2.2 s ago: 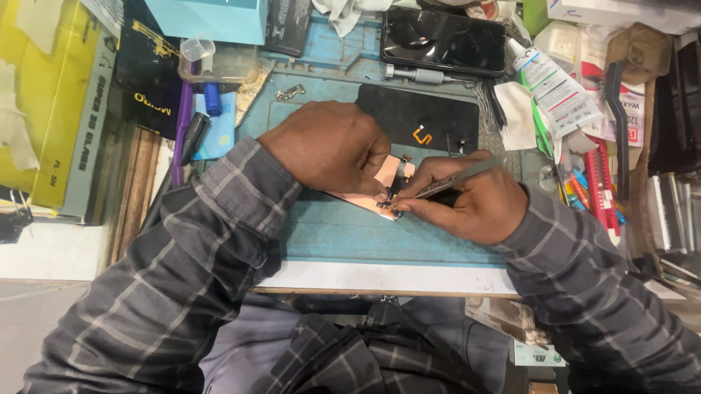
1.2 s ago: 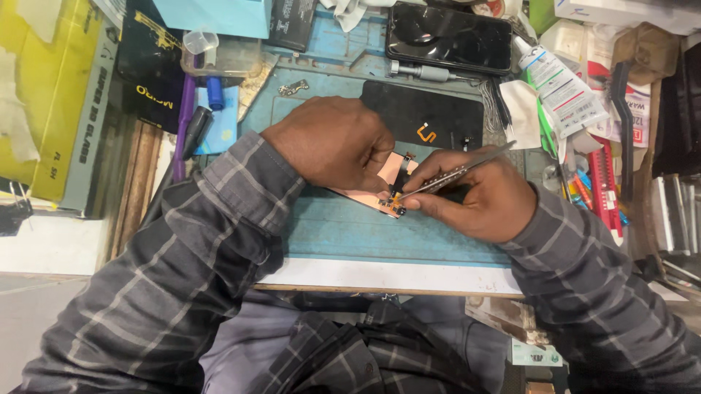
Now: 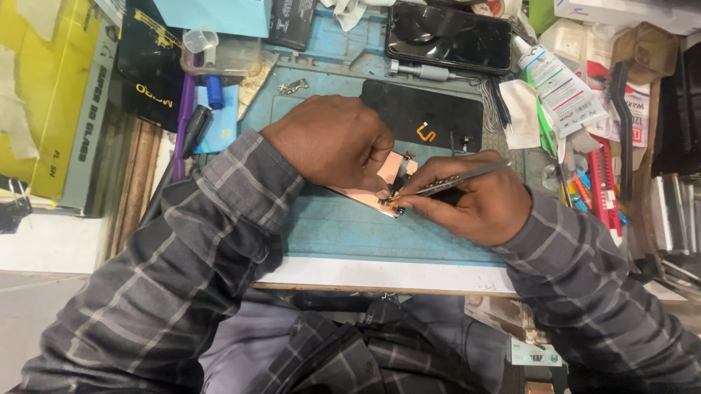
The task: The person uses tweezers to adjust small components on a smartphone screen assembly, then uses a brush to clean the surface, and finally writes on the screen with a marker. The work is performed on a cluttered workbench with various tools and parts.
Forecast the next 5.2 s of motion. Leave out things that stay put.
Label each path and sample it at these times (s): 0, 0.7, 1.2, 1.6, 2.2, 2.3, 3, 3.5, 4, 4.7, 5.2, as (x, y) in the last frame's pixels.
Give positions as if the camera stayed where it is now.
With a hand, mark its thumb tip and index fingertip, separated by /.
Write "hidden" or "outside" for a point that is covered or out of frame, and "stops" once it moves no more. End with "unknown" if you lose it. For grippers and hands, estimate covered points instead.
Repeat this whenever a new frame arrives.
metal tweezers: (450, 181) (450, 183) (451, 185) (454, 180) (453, 182) (455, 177) (459, 168) (458, 172) (455, 175) (451, 185) (452, 185)
left hand: (379, 194)/(355, 170) (381, 194)/(355, 170) (380, 193)/(358, 167) (379, 194)/(355, 169) (379, 193)/(357, 170) (379, 194)/(357, 169) (376, 186)/(362, 168) stops
right hand: (408, 206)/(406, 194) (410, 209)/(406, 198) (410, 210)/(405, 199) (409, 210)/(408, 199) (412, 211)/(411, 202) (413, 209)/(410, 198) (417, 194)/(414, 183) (413, 193)/(415, 180) (414, 193)/(407, 182) (411, 207)/(405, 196) (412, 206)/(405, 195)

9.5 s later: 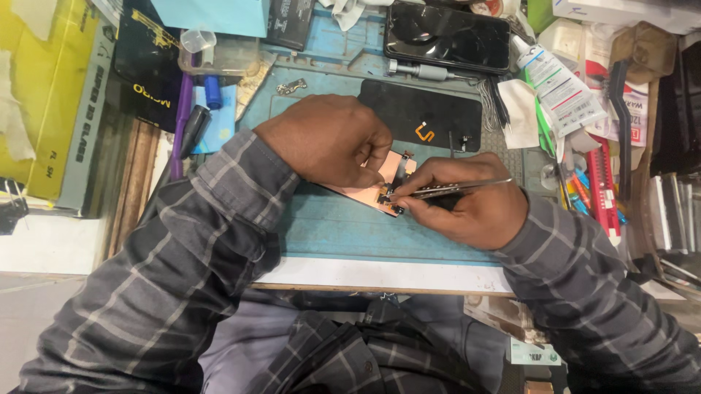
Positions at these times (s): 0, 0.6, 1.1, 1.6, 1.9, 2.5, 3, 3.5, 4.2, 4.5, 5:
copper-backed phone screen assembly: (364, 184) (362, 174) (356, 169) (357, 168) (358, 163) stops
metal tweezers: (448, 188) (478, 173) (467, 223) (453, 238) (453, 235) (455, 224) (485, 181) (489, 161) (487, 155) (481, 157) (478, 158)
left hand: (370, 184)/(359, 167) (365, 193)/(353, 160) (357, 196)/(349, 158) (359, 194)/(348, 157) (366, 193)/(351, 153) (364, 199)/(353, 146) (373, 176)/(352, 149) (380, 170)/(379, 128) (388, 176)/(399, 140) (384, 175)/(396, 122) (367, 194)/(365, 135)
right hand: (407, 206)/(402, 197) (441, 198)/(435, 183) (430, 219)/(429, 210) (427, 223)/(424, 210) (418, 215)/(430, 207) (422, 201)/(435, 199) (445, 178)/(443, 155) (451, 170)/(446, 153) (452, 149)/(451, 133) (449, 151)/(441, 135) (446, 154)/(446, 131)

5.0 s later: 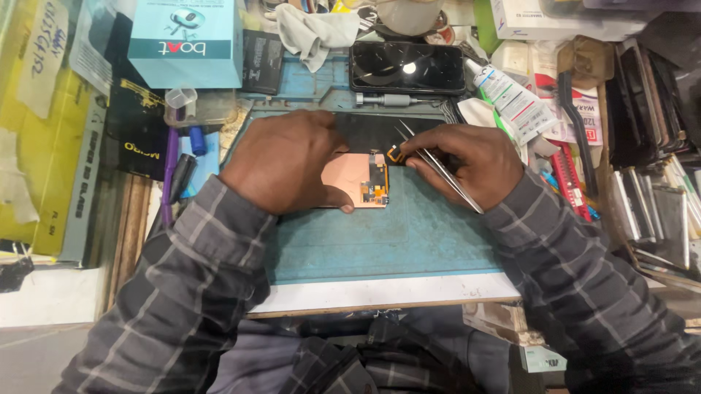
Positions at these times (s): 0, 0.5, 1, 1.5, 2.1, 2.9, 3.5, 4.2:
copper-backed phone screen assembly: (335, 181) (336, 181) (353, 181) (397, 92) (375, 100) (385, 109) stops
metal tweezers: (439, 167) (444, 162) (459, 165) (507, 113) (504, 115) (437, 193) (439, 193) (433, 198)
left hand: (344, 212)/(336, 159) (353, 209)/(346, 143) (374, 177)/(367, 152) (368, 124)/(372, 101) (360, 108)/(364, 113) (368, 119)/(375, 113) stops
right hand: (410, 167)/(407, 147) (416, 157)/(414, 139) (412, 165)/(404, 127) (462, 119)/(478, 82) (488, 114)/(487, 86) (408, 186)/(406, 171) (410, 188)/(407, 172) (404, 188)/(400, 178)

